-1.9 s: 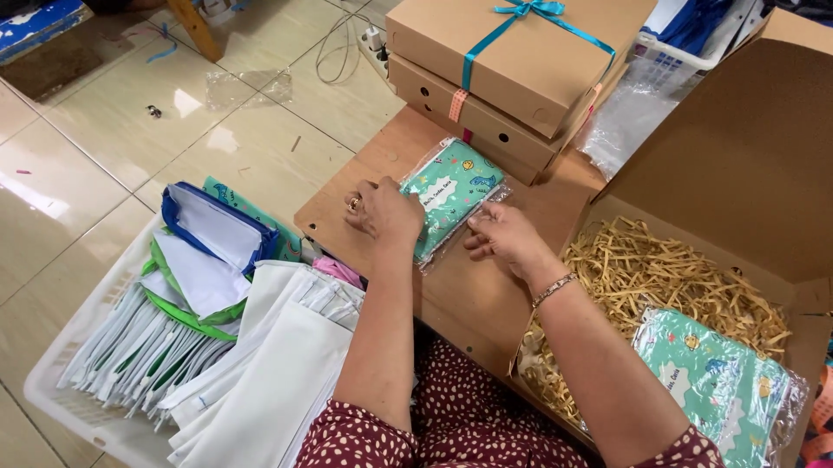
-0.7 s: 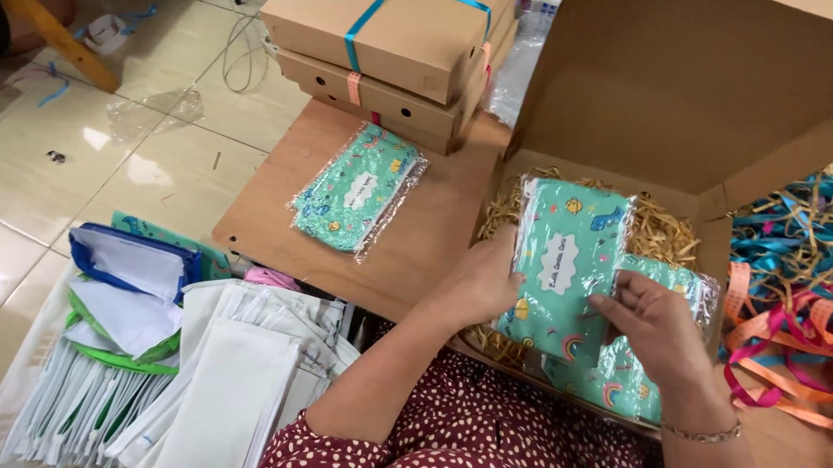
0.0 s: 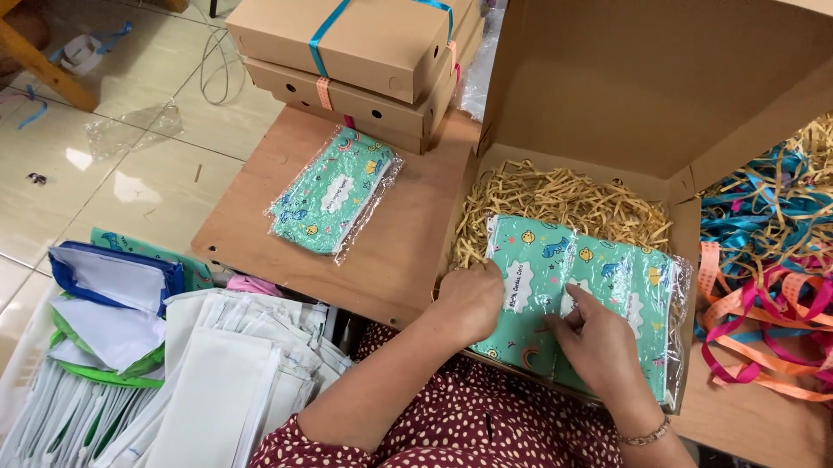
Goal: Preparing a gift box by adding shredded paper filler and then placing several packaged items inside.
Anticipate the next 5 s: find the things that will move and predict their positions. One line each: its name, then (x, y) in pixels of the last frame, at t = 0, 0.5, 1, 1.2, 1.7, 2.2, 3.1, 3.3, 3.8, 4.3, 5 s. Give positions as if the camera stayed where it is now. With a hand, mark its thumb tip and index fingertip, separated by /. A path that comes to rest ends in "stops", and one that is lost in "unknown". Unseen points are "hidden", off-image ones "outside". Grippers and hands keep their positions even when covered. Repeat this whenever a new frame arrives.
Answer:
teal printed pouch in clear wrap: (526, 289) (499, 281) (499, 281) (499, 281) (499, 281) (499, 281) (499, 281) (499, 281) (499, 281) hidden hidden
teal printed pouch in clear wrap: (337, 194) (337, 194) (341, 190) (353, 202) (347, 198) (423, 186) (552, 244) (550, 250) (570, 247) (491, 266) (489, 277)
teal printed pouch in clear wrap: hidden hidden hidden hidden (311, 175) (341, 195) (337, 200) stops
left hand: (473, 311)/(486, 271) (436, 231)/(426, 225) (336, 204)/(300, 192) (325, 200)/(308, 197) (324, 178)/(318, 186) (327, 188)/(301, 183) (449, 314)/(421, 310) (431, 318)/(429, 315) (450, 286)/(465, 298) (426, 266)/(426, 268) (454, 285)/(443, 259)
right hand: (551, 319)/(568, 284) (542, 292)/(566, 257) (408, 219)/(410, 202) (383, 217)/(389, 212) (366, 207)/(381, 207) (454, 194)/(473, 181) (576, 261)/(599, 253) (577, 266)/(598, 258) (597, 267)/(621, 261) (517, 274)/(533, 265) (509, 287)/(537, 255)

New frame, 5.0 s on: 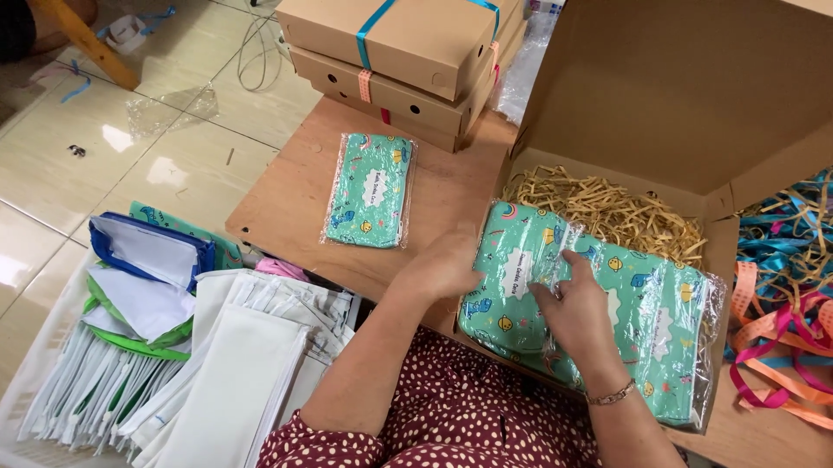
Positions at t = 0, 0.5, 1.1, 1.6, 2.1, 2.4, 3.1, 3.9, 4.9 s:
teal printed pouch in clear wrap: (371, 189) (371, 189) (364, 186) (380, 188) (411, 189) (477, 216) (632, 209) (629, 219) (624, 215)
left hand: (481, 281)/(471, 255) (542, 267)/(525, 228) (411, 181)/(384, 164) (364, 192)/(349, 181) (395, 153)/(409, 146) (469, 175)/(480, 168) (573, 175)/(555, 139) (630, 266)/(600, 208) (609, 275)/(590, 217)
right hand: (535, 289)/(565, 259) (536, 292)/(566, 270) (557, 270)/(572, 246) (495, 234)/(500, 212) (501, 155)/(527, 128) (558, 189)/(558, 181) (695, 237)/(710, 230) (648, 240)/(665, 217) (677, 272)/(720, 243)

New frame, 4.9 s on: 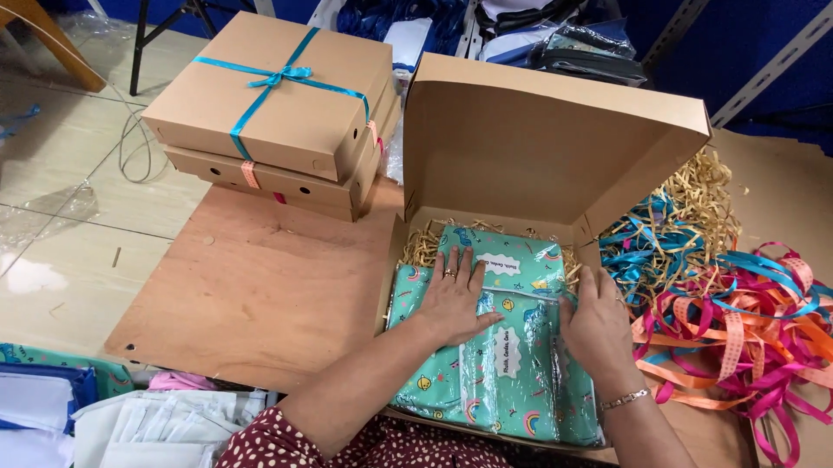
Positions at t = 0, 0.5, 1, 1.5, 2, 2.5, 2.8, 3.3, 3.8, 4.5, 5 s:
left hand: (504, 317)/(481, 266) (504, 319)/(481, 267) (511, 308)/(484, 264) (480, 269)/(459, 227) (448, 181)/(402, 126) (391, 159)/(421, 149) (386, 144)/(418, 127) (401, 140)/(427, 144) (358, 137)/(371, 141) (366, 141)/(415, 132) (389, 137)/(411, 143)
right hand: (562, 300)/(587, 268) (589, 290)/(593, 283) (586, 281)/(594, 281) (594, 268)/(599, 269) (600, 249)/(594, 239) (620, 234)/(598, 237) (588, 249)/(593, 242) (595, 268)/(597, 246) (593, 264)/(597, 252) (590, 262)/(591, 252) (583, 271)/(589, 262)

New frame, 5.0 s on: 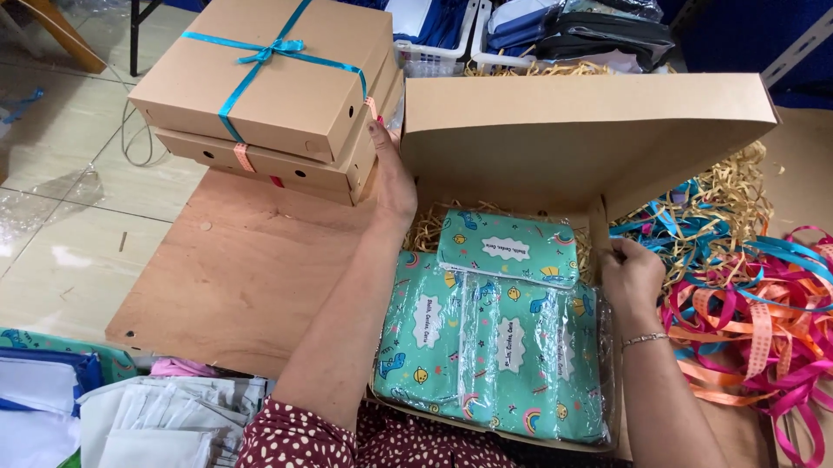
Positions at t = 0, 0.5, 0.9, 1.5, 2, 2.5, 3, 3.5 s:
cardboard gift box with hinged lid: (510, 234) (508, 234) (511, 271) (508, 250) (501, 237) (502, 236) (507, 256) (515, 318)
left hand: (383, 113)/(411, 119) (374, 111)/(379, 110) (365, 166)/(406, 170) (404, 201)/(400, 206) (390, 199)/(384, 213) (390, 202)/(392, 208) (385, 220)/(393, 226) (423, 216)/(418, 227)
right hand: (599, 255)/(605, 246) (591, 244)/(602, 237) (597, 232)/(603, 234) (602, 240)/(598, 258) (591, 232)/(599, 223) (593, 222)/(600, 242) (599, 241)/(597, 237) (660, 233)/(607, 255)

